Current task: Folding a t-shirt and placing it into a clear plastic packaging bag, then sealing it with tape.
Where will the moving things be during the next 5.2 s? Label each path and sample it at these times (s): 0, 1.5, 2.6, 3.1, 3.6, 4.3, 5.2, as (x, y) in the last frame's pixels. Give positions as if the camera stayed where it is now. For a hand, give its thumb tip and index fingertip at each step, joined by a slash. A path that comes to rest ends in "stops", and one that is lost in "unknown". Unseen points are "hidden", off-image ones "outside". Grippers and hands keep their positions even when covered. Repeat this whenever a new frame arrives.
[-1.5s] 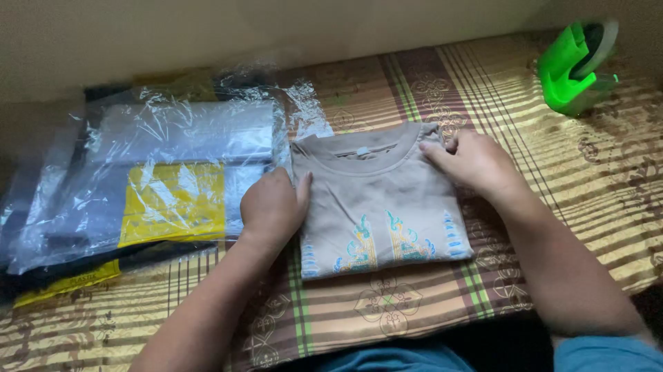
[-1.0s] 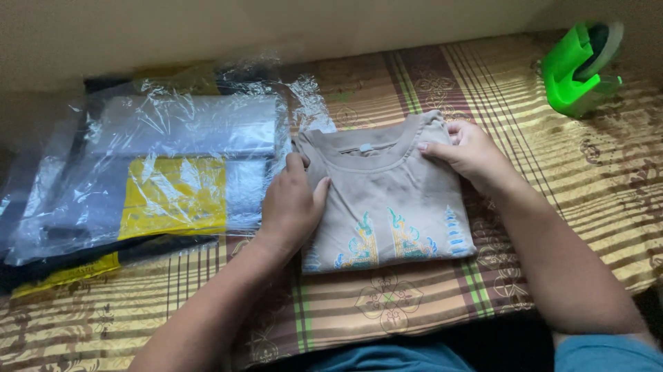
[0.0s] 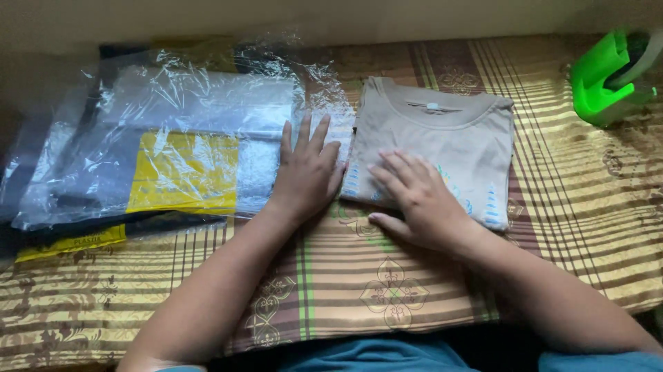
left hand: (343, 167)/(337, 145) (375, 238)/(387, 202) (385, 237)/(394, 199) (388, 232)/(396, 197) (402, 227)/(404, 187) (430, 192)/(435, 185) (425, 173)/(406, 131)
right hand: (372, 220)/(367, 167) (474, 113)/(479, 92) (471, 115)/(486, 86) (473, 113)/(485, 87) (459, 112)/(472, 89) (455, 124)/(455, 109) (446, 181)/(441, 140)

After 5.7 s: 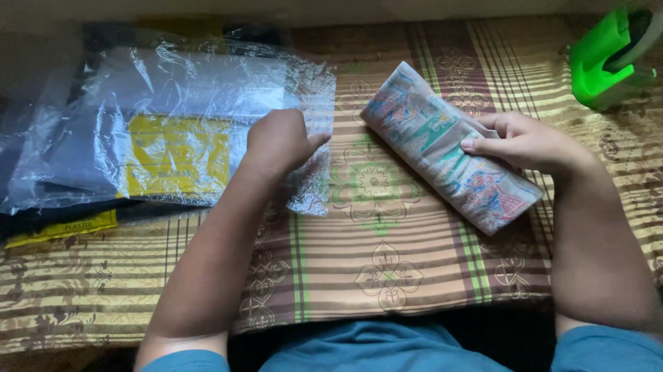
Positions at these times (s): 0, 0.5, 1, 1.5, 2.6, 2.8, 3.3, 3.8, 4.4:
beige printed t-shirt: (448, 147) (448, 147) (441, 153) (424, 160) (410, 164) (395, 170) (392, 172) (386, 179) (379, 155)
clear plastic bag: (197, 126) (200, 125) (198, 129) (214, 134) (330, 133) (332, 135) (329, 146) (324, 150) (346, 112)
left hand: (327, 136)/(297, 139) (335, 138)/(307, 129) (309, 123)/(305, 133) (321, 117)/(319, 127) (418, 183)/(406, 161) (422, 196)/(409, 170) (442, 256)/(433, 187) (413, 238)/(422, 226) (325, 198)/(296, 145)
right hand: (465, 149)/(445, 137) (463, 148)/(440, 128) (446, 163)/(439, 141) (463, 183)/(437, 146) (420, 186)/(439, 165) (429, 155)/(422, 133) (476, 125)/(464, 116) (432, 134)/(440, 116) (440, 146)/(463, 162)

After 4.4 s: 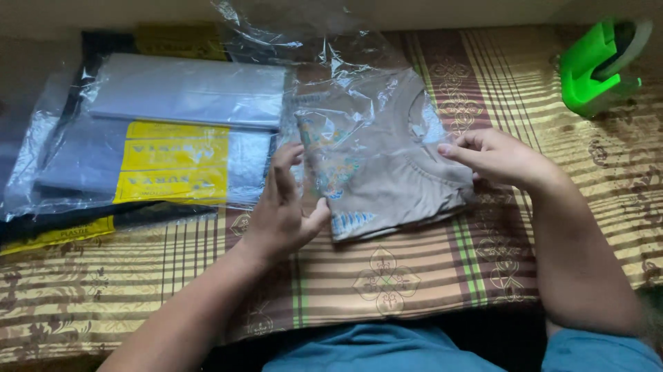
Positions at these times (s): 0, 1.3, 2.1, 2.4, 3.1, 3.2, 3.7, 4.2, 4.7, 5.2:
beige printed t-shirt: (381, 160) (370, 132) (364, 196) (363, 195) (354, 129) (353, 144) (354, 152) (360, 182) stops
clear plastic bag: (350, 119) (349, 107) (355, 160) (353, 154) (354, 137) (352, 157) (355, 163) (361, 187) (362, 182) (361, 181)
left hand: (328, 203)/(301, 151) (358, 213)/(335, 175) (314, 278)/(299, 226) (313, 279)/(304, 226) (296, 247)/(287, 236) (289, 289)/(280, 277) (295, 182)/(272, 178) (344, 150)/(335, 120) (360, 146)/(328, 110) (288, 197)/(263, 194)
right hand: (441, 151)/(463, 168) (453, 166)/(450, 129) (430, 272)/(431, 227) (436, 261)/(428, 222) (444, 237)/(439, 225) (452, 289)/(432, 256) (410, 198)/(419, 168) (408, 162)/(417, 129) (360, 157)/(375, 118) (437, 197)/(450, 198)

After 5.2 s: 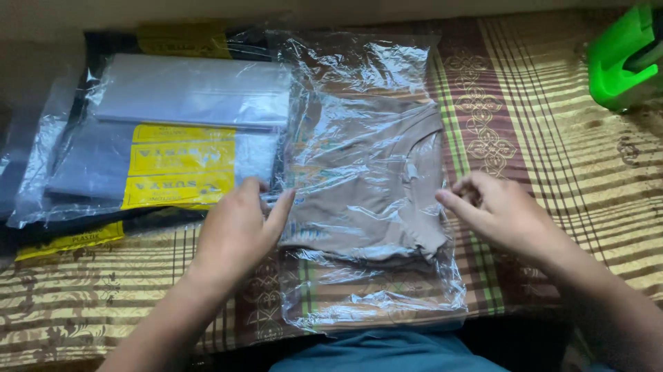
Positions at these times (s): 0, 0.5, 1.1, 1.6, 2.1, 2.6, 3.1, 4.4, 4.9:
beige printed t-shirt: (365, 178) (364, 176) (368, 184) (373, 88) (375, 95) (379, 122) (377, 116) (374, 117) (374, 121)
clear plastic bag: (367, 178) (365, 176) (370, 180) (372, 137) (374, 154) (378, 173) (375, 166) (374, 176) (374, 171)
left hand: (290, 197)/(265, 193) (302, 231)/(288, 227) (308, 251)/(304, 248) (322, 197)/(308, 195) (302, 218)/(303, 223) (358, 102)/(354, 90) (361, 68)/(343, 30) (303, 168)/(260, 150) (299, 176)/(278, 175)
right hand: (447, 196)/(460, 196) (434, 228)/(434, 204) (419, 271)/(424, 213) (424, 229)/(430, 184) (443, 206)/(443, 200) (440, 94)/(437, 96) (363, 79)/(383, 30) (432, 181)/(441, 189) (433, 183)/(434, 185)

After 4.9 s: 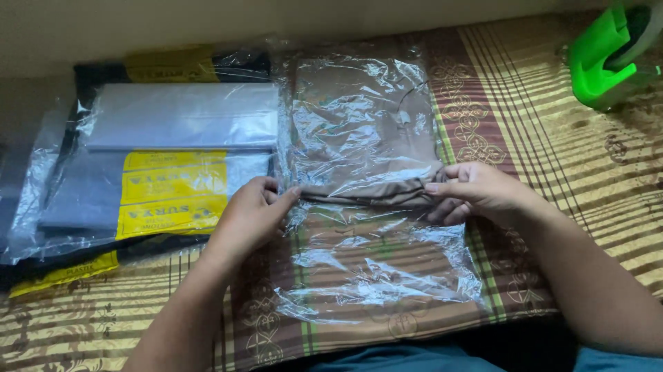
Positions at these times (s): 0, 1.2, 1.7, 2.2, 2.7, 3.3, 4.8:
beige printed t-shirt: (365, 132) (372, 104) (374, 117) (375, 123) (377, 124) (377, 124) (371, 111)
clear plastic bag: (368, 181) (378, 170) (382, 181) (384, 180) (386, 180) (381, 189) (377, 183)
left hand: (294, 190)/(274, 190) (309, 237)/(302, 237) (291, 291)/(270, 250) (346, 307)/(315, 271) (320, 295)/(319, 278) (300, 339)/(297, 334) (334, 38)/(326, 27)
right hand: (427, 190)/(428, 191) (457, 234)/(450, 209) (500, 261)/(492, 235) (479, 272)/(479, 262) (513, 280)/(520, 265) (490, 320)/(484, 302) (381, 28)/(383, 32)

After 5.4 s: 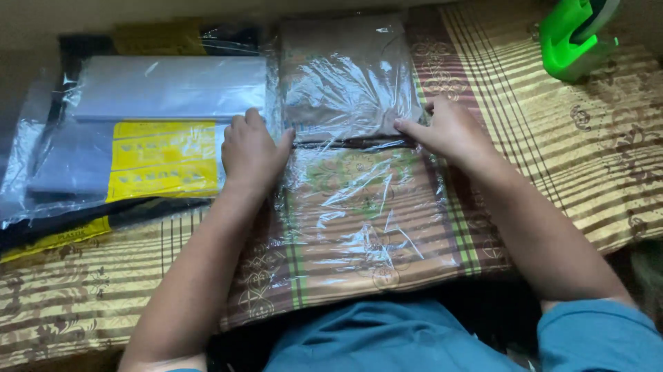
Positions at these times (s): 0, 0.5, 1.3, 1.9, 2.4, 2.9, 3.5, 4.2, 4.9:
beige printed t-shirt: (348, 83) (350, 88) (350, 88) (350, 85) (352, 70) (350, 61) (363, 145) (354, 170) (357, 172)
clear plastic bag: (357, 150) (357, 153) (357, 152) (356, 146) (358, 120) (357, 103) (374, 145) (355, 164) (357, 167)
left hand: (290, 136)/(253, 120) (297, 141)/(271, 161) (294, 151)/(286, 150) (286, 148)/(272, 124) (288, 120)/(299, 99) (284, 103)/(287, 93) (242, 100)/(250, 96) (263, 86)/(258, 90) (278, 207)/(266, 186)
right hand: (395, 126)/(428, 117) (400, 128)/(408, 130) (407, 148)/(413, 140) (422, 150)/(427, 97) (414, 105)/(416, 82) (426, 89)/(422, 80) (483, 77)/(473, 59) (428, 75)/(432, 81) (438, 200)/(455, 153)

